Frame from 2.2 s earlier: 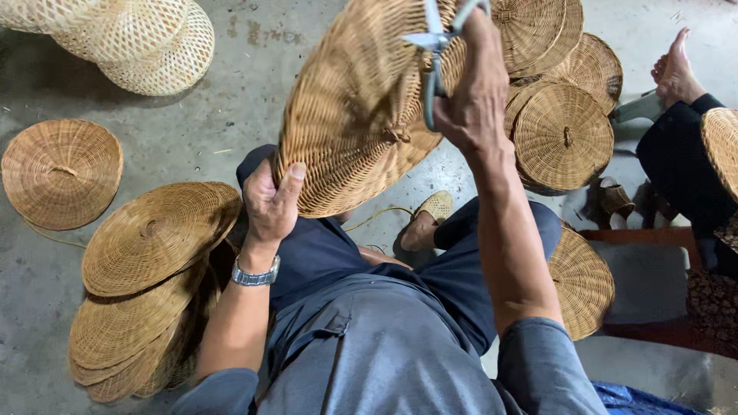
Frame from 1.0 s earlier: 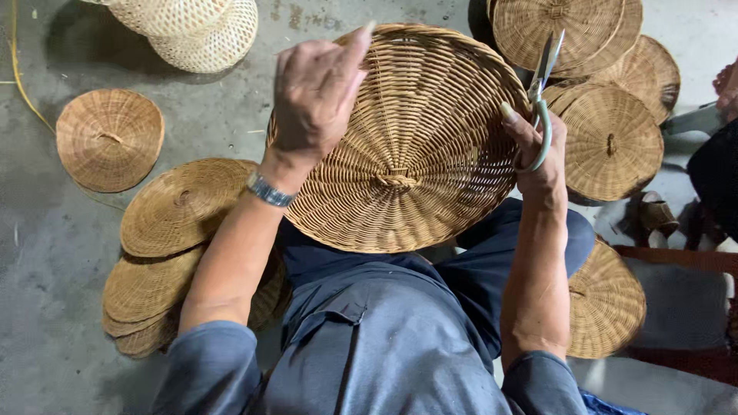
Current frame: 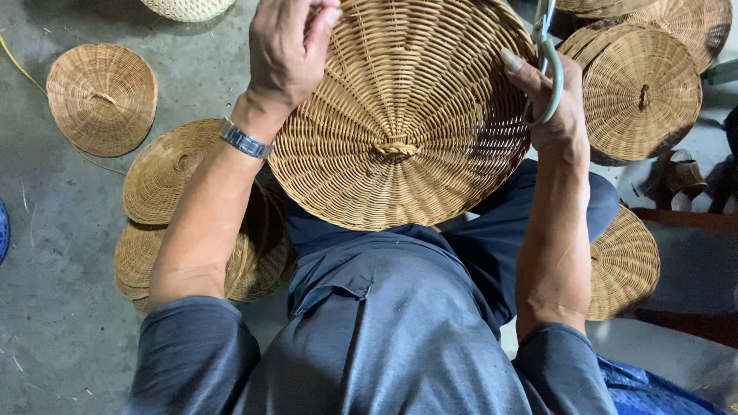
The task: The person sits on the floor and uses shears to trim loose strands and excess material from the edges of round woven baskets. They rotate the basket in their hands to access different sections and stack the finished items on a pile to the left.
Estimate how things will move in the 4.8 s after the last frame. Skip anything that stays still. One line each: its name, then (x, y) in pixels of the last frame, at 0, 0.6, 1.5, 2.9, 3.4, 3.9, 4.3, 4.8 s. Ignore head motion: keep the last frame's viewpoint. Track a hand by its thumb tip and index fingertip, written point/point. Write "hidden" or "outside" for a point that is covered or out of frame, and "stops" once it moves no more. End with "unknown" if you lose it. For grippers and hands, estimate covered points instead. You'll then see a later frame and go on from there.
large round wicker lid: (401, 106) (397, 106) (388, 107) (387, 116) (375, 67) (397, 19) (422, 31) (436, 38)
shears with grey-green handles: (545, 52) (538, 51) (535, 52) (459, 66) (570, 71) (498, 133) (519, 123) (545, 124)
right hand: (509, 63)/(507, 38) (502, 63)/(502, 43) (499, 63)/(495, 50) (467, 88)/(487, 67) (535, 82)/(559, 78) (492, 135)/(471, 137) (505, 116)/(497, 97) (534, 115)/(527, 95)

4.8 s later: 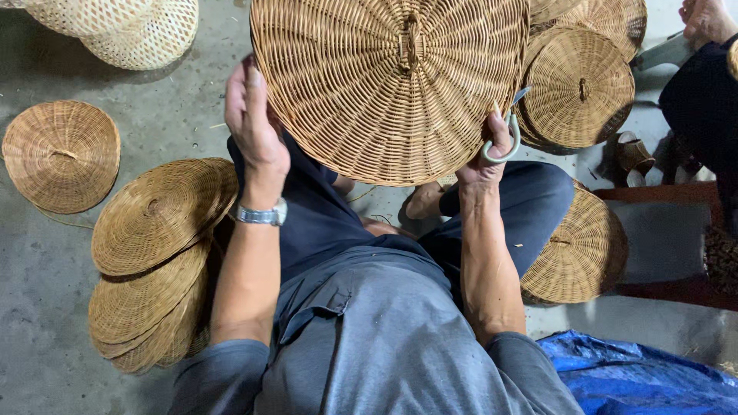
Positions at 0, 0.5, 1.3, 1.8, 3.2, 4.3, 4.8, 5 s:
large round wicker lid: (390, 55) (381, 61) (362, 55) (357, 52) (334, 76) (365, 94) (325, 100) (248, 106)
shears with grey-green handles: (506, 122) (515, 117) (500, 125) (506, 108) (537, 100) (496, 121) (441, 122) (397, 132)
left hand: (252, 78)/(263, 60) (249, 60)/(264, 57) (234, 92)/(245, 73) (241, 105)/(247, 90) (187, 126)/(169, 84) (411, 230)/(367, 141) (330, 220)/(308, 137) (280, 211)/(261, 152)
right hand: (495, 115)/(486, 98) (497, 114)/(486, 93) (470, 119)/(492, 103) (471, 105)/(495, 96) (510, 121)/(500, 89) (452, 133)/(452, 102) (400, 140)/(404, 106) (355, 154)/(364, 113)

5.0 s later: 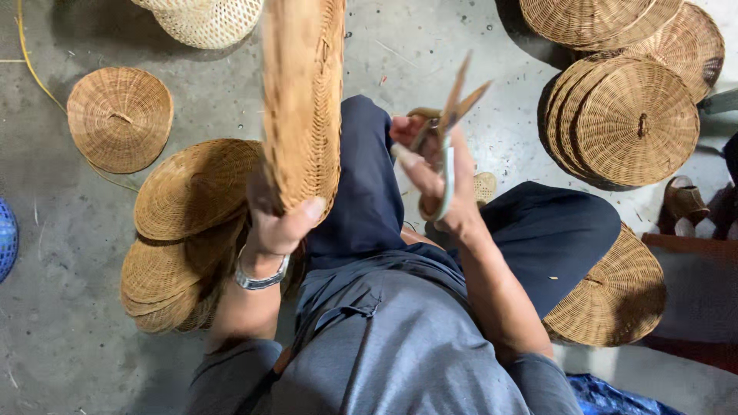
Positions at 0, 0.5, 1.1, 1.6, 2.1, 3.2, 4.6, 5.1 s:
large round wicker lid: (304, 92) (259, 86) (366, 112) (411, 135) (405, 143) (402, 143) (400, 146) (397, 150)
shears with grey-green handles: (444, 136) (370, 155) (386, 204) (376, 226) (378, 229) (483, 175) (563, 87) (557, 91)
left hand: (319, 197)/(310, 138) (233, 196)/(227, 112) (226, 194)/(249, 128) (249, 206)/(279, 149) (249, 206)/(280, 153) (246, 197)/(281, 148) (264, 178)/(309, 137) (269, 173)/(316, 137)
right hand: (399, 152)/(413, 113) (344, 181)/(357, 128) (390, 215)/(405, 163) (385, 213)/(398, 168) (387, 221)/(395, 170) (458, 170)/(496, 131) (532, 97)/(534, 75) (523, 99)/(524, 93)

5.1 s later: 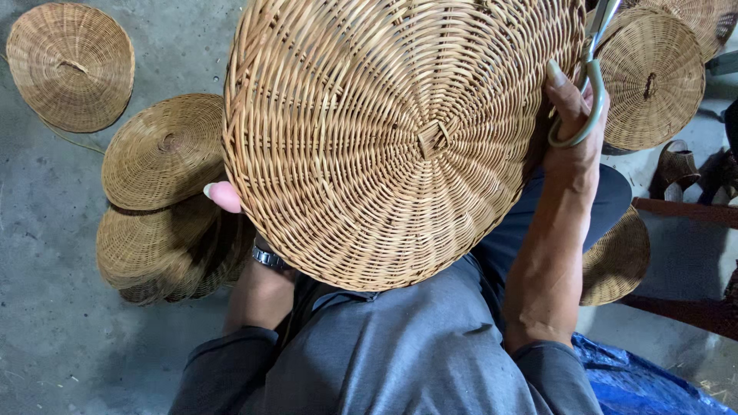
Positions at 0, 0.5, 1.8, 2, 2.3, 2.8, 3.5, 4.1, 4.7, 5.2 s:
large round wicker lid: (406, 127) (406, 128) (410, 126) (413, 127) (415, 127) (423, 120) (433, 116) (440, 116) stops
shears with grey-green handles: (590, 69) (582, 69) (587, 70) (588, 71) (584, 71) (603, 97) (482, 153) (478, 156) (474, 154) (476, 166)
left hand: (262, 147)/(316, 106) (257, 142)/(315, 103) (256, 131)/(318, 100) (263, 130)/(325, 101) (265, 132)/(328, 103) (252, 131)/(310, 103) (248, 130)/(308, 103) (248, 129)/(311, 109) (249, 132)/(310, 99) (253, 135)/(314, 101)
right hand: (551, 77)/(551, 69) (548, 79)/(546, 69) (551, 79)/(551, 66) (551, 74)/(554, 66) (550, 79)/(553, 80) (565, 85)/(603, 88) (496, 168)/(516, 154) (495, 176)/(512, 157) (491, 180)/(510, 164) (484, 186)/(498, 175)

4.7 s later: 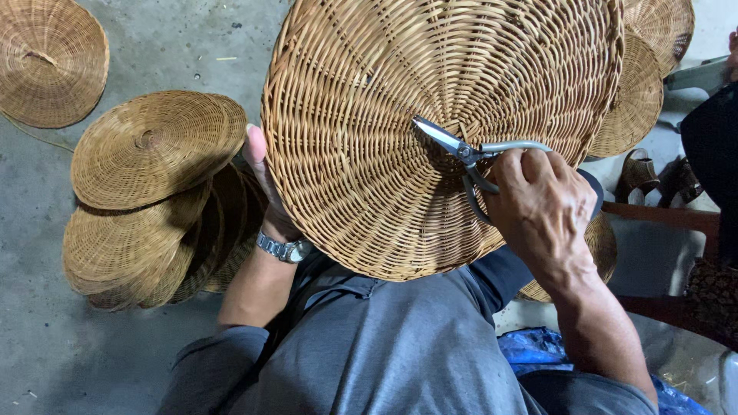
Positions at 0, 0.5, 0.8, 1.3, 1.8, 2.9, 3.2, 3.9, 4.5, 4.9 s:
large round wicker lid: (438, 118) (442, 118) (443, 118) (440, 118) (433, 117) (439, 106) (476, 85) (489, 74) (500, 68) (459, 47)
shears with grey-green handles: (473, 157) (475, 168) (483, 173) (481, 171) (655, 101) (612, 116) (639, 113) (656, 135) (651, 138) (598, 124)
left hand: (247, 127)/(311, 97) (251, 130)/(314, 99) (249, 133)/(315, 101) (253, 131)/(315, 100) (254, 119)/(317, 90) (251, 104)/(312, 68) (297, 109)/(335, 93) (430, 155)/(474, 165) (349, 92)/(357, 53) (331, 75)/(329, 35)
right hand: (487, 182)/(508, 167) (482, 188)/(496, 177) (488, 195)/(486, 186) (479, 191)/(486, 186) (590, 120)/(628, 113) (584, 119)/(576, 95) (615, 110)/(610, 106) (631, 138)/(617, 117) (620, 145)/(613, 121) (573, 120)/(572, 119)

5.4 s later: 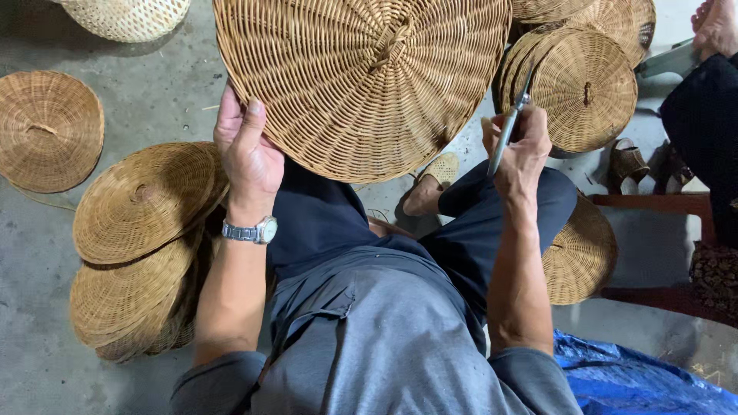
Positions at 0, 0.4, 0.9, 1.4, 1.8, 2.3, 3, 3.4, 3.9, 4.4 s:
large round wicker lid: (363, 48) (367, 52) (365, 68) (349, 51) (339, 49) (355, 94) (356, 108) (356, 109) (368, 93) (375, 72)
shears with grey-green handles: (513, 118) (488, 79) (504, 91) (483, 74) (483, 134) (500, 102) (493, 103) (492, 101) (515, 97) (536, 77)
left hand: (258, 102)/(243, 65) (255, 107)/(238, 64) (238, 106)/(227, 68) (232, 98)/(218, 58) (219, 96)/(205, 59) (242, 95)/(206, 64) (387, 91)/(403, 61) (393, 109)/(387, 72) (252, 112)/(227, 90) (214, 107)/(226, 80)
right hand: (485, 120)/(511, 116) (486, 102)/(511, 82) (509, 114)/(523, 111) (482, 103)/(502, 102) (470, 143)/(486, 131) (465, 115)/(470, 92) (449, 112)/(463, 106) (451, 110)/(459, 106) (485, 102)/(483, 99) (519, 75)/(505, 74)

